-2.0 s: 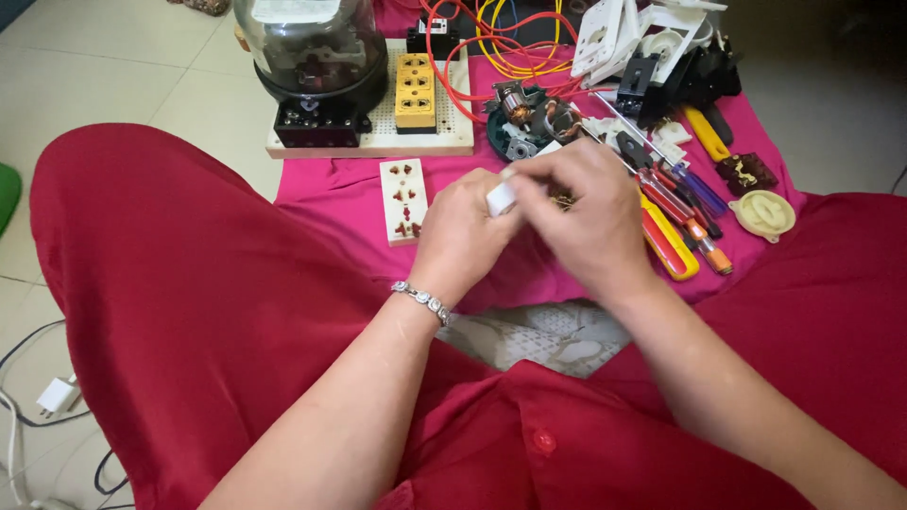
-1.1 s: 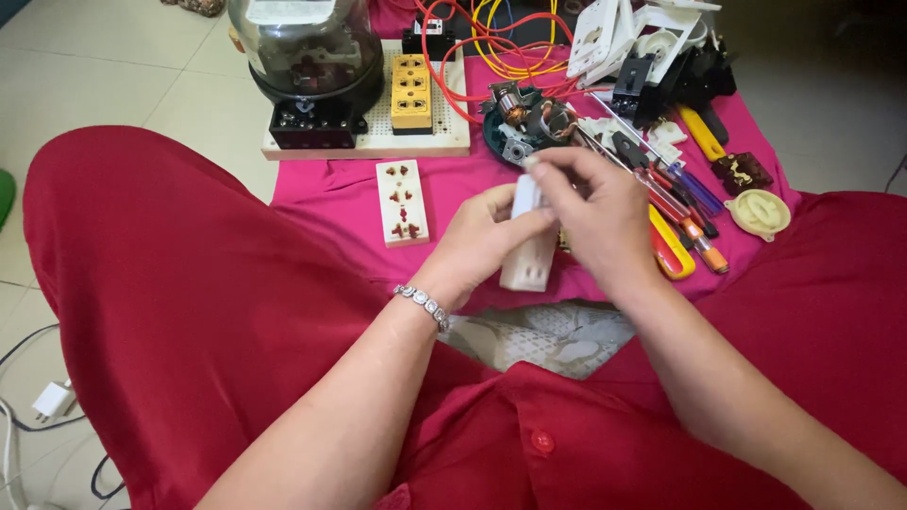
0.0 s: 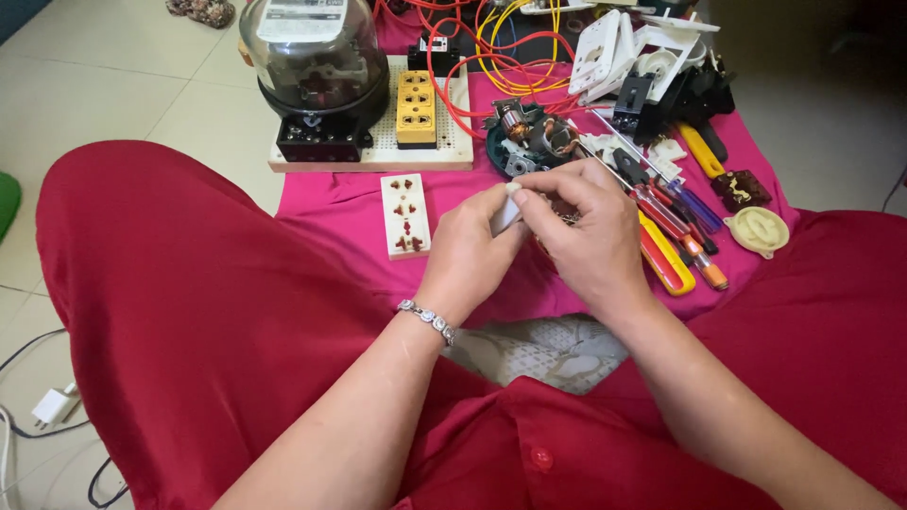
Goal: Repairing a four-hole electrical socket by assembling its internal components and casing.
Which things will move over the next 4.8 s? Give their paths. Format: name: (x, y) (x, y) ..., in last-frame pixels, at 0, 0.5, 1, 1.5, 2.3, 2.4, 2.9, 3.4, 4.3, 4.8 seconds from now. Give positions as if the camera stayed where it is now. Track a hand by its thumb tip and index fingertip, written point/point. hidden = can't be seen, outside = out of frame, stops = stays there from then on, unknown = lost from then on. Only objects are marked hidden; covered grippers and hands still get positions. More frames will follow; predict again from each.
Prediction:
white socket casing: (507, 213) (526, 201) (511, 200) (530, 231) (522, 201) (519, 206) (519, 206) (511, 201) (536, 212) (535, 196)
small white wiping wad: (513, 187) (556, 187) (545, 190) (539, 203) (556, 177) (537, 183) (555, 181) (523, 180) (566, 171) (554, 174)
left hand: (528, 225)/(523, 204) (539, 220)/(531, 198) (513, 175)/(502, 160) (542, 230)/(533, 200) (527, 216)/(516, 187) (535, 224)/(523, 194) (527, 221)/(513, 214) (522, 217)/(511, 208) (556, 238)/(542, 206) (525, 188)/(528, 180)
right hand: (522, 198)/(516, 181) (561, 178)/(547, 183) (547, 181)/(540, 183) (543, 209)/(544, 199) (568, 186)/(566, 178) (548, 192)/(546, 183) (563, 190)/(564, 183) (533, 188)/(534, 181) (573, 167)/(562, 168) (575, 182)/(567, 180)

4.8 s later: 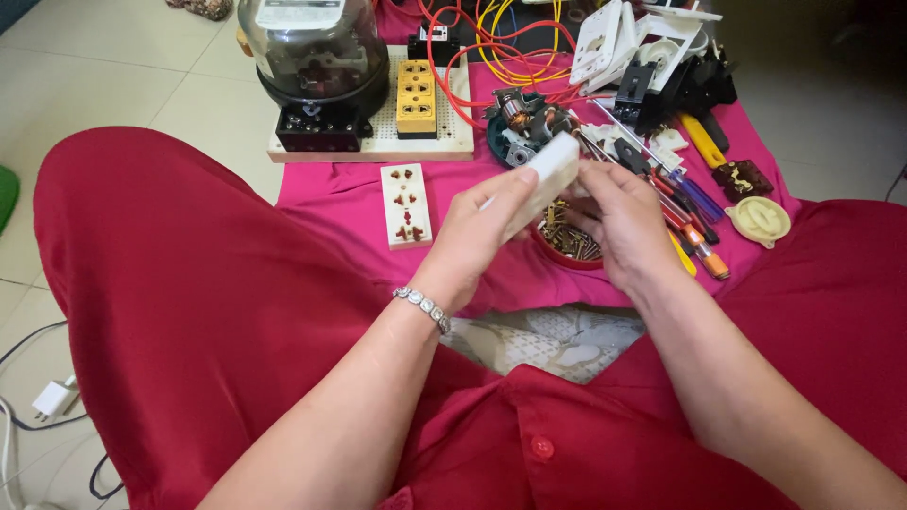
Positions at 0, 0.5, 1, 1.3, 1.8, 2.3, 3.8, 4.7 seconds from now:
white socket casing: (539, 184) (525, 203) (532, 219) (518, 223) (518, 182) (516, 199) (530, 192) (528, 193)
small white wiping wad: (557, 162) (545, 166) (545, 166) (508, 183) (475, 206) (490, 200) (572, 156) (569, 154)
left hand: (528, 175)/(531, 169) (513, 171)/(528, 187) (518, 179)/(539, 196) (503, 174)/(521, 191) (474, 183)/(495, 192) (487, 179)/(508, 192) (501, 167)/(521, 182) (504, 165)/(525, 180)
right hand: (579, 171)/(571, 169) (548, 173)/(554, 163) (547, 180)/(553, 170) (515, 197)/(517, 184) (475, 220)/(479, 207) (494, 213)/(498, 201) (576, 164)/(581, 159) (570, 165)/(576, 158)

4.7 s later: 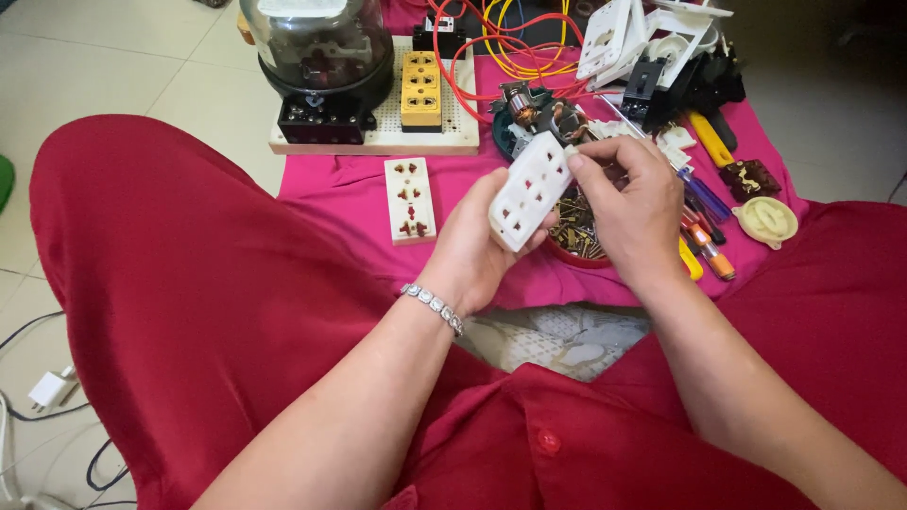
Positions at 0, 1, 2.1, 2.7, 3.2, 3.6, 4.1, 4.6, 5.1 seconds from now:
white socket casing: (530, 191) (529, 205) (519, 189) (513, 173) (521, 189) (516, 179) (496, 167) (493, 170) (506, 174)
small white wiping wad: (571, 153) (546, 158) (502, 185) (482, 204) (504, 184) (505, 187) (518, 189) (517, 185) (520, 178)
left hand: (506, 162)/(526, 178) (518, 174)/(524, 189) (495, 165)/(514, 179) (476, 162)/(499, 177) (497, 168)/(513, 182) (485, 157)/(506, 172) (462, 139)/(491, 152) (455, 145)/(488, 154) (470, 153)/(497, 162)
right hand: (572, 164)/(578, 157) (548, 170)/(552, 159) (506, 198)/(510, 185) (481, 216)/(486, 203) (507, 198)/(515, 185) (507, 196)/(512, 185) (522, 199)/(524, 188) (520, 197)/(525, 186) (525, 191)/(530, 181)

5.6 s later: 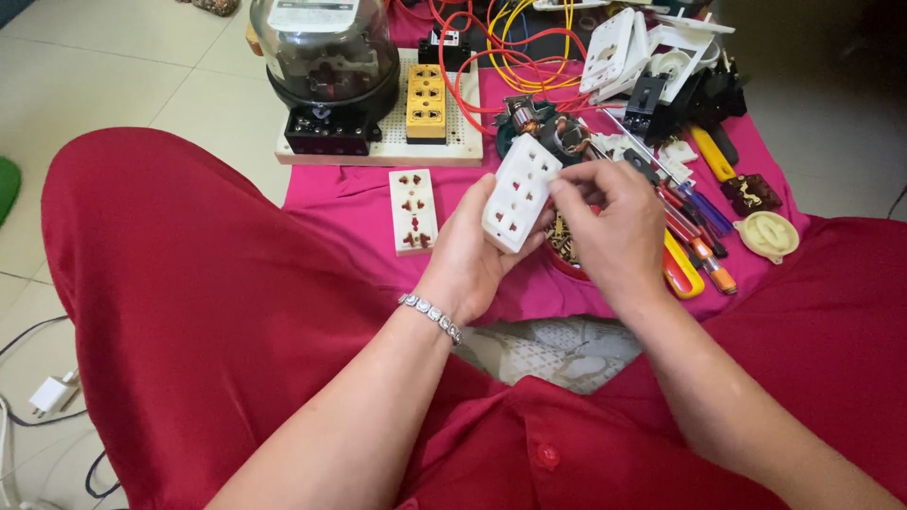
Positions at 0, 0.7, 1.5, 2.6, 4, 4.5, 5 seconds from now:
white socket casing: (520, 193) (525, 197) (535, 217) (506, 172) stops
small white wiping wad: (553, 180) (563, 181) (541, 172) (478, 220) (480, 213) (492, 230) (495, 233)
left hand: (487, 172)/(517, 181) (494, 175)/(524, 186) (518, 184)/(538, 195) (458, 168)/(502, 174) (446, 161)/(502, 174) (450, 156)/(496, 162) (449, 159)/(500, 161)
right hand: (556, 189)/(561, 182) (565, 190)/(571, 185) (544, 186)/(550, 174) (481, 226)/(482, 217) (484, 217)/(489, 210) (492, 222)/(494, 216) (493, 225)/(496, 218)

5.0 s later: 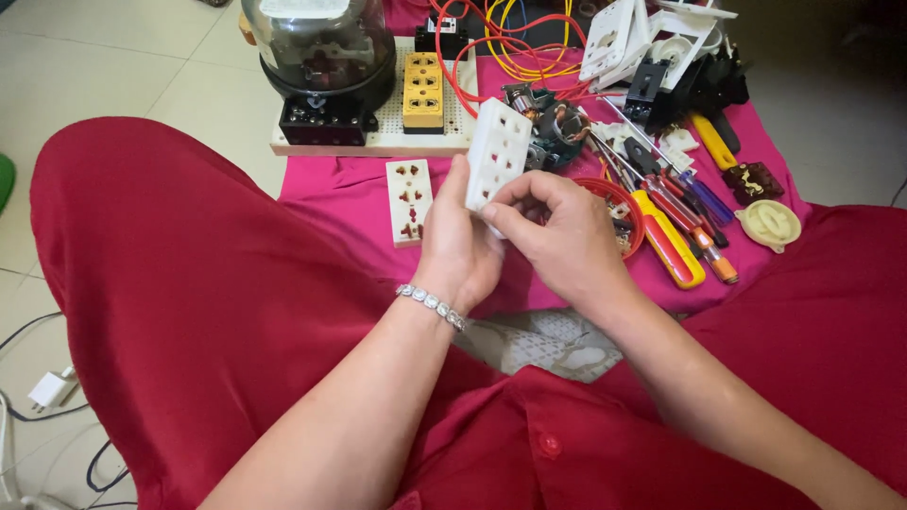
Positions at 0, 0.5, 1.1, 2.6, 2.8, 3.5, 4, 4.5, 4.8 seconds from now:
white socket casing: (497, 157) (475, 151) (492, 161) (511, 188) (504, 191) (527, 207) (517, 199) (521, 183) (530, 161)
small white wiping wad: (492, 224) (522, 206) (517, 213) (528, 160) (527, 171) (543, 157) (528, 151) (543, 136) (554, 124)
left hand: (445, 149)/(497, 151) (427, 146)/(471, 141) (447, 155)/(482, 148) (482, 163)/(518, 176) (477, 167)/(509, 179) (507, 179)/(525, 193) (500, 172)/(518, 182) (521, 172)/(517, 165) (527, 189)/(527, 164)
right hand: (490, 216)/(493, 209) (526, 201)/(528, 195) (520, 199)/(523, 198) (533, 168)/(535, 155) (524, 194)/(526, 160) (543, 161)/(545, 149) (531, 163)/(532, 152) (541, 144)/(547, 136) (555, 135)/(557, 118)

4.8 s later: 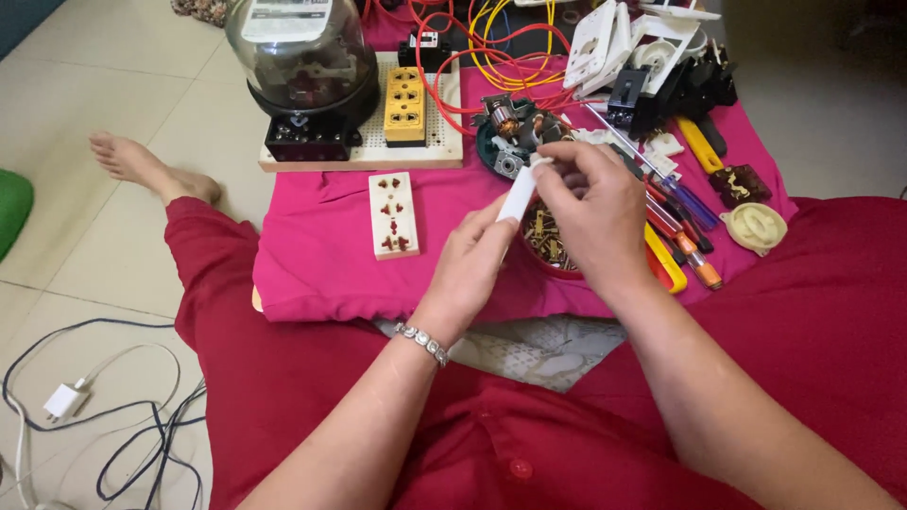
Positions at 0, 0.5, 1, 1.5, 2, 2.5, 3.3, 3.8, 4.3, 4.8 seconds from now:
white socket casing: (517, 197) (507, 204) (484, 195) (489, 201) (489, 200) (464, 216) (486, 207) (491, 210) (481, 233) (474, 212)
small white wiping wad: (539, 162) (536, 161) (509, 175) (514, 177) (517, 174) (475, 196) (524, 175) (535, 172) (480, 200) (481, 190)
left hand: (514, 227)/(516, 198) (526, 229)/(510, 193) (495, 219)/(489, 198) (497, 226)/(496, 207) (492, 227)/(489, 208) (486, 232)/(481, 214) (492, 227)/(486, 212) (496, 229)/(487, 214) (495, 250)/(483, 225) (494, 214)/(488, 211)
right hand: (540, 173)/(542, 155) (542, 165)/(533, 161) (510, 188)/(508, 171) (517, 189)/(513, 174) (518, 186)/(518, 174) (480, 206)/(474, 189) (525, 186)/(524, 175) (536, 178)/(531, 177) (487, 209)/(479, 195) (487, 201)/(481, 186)

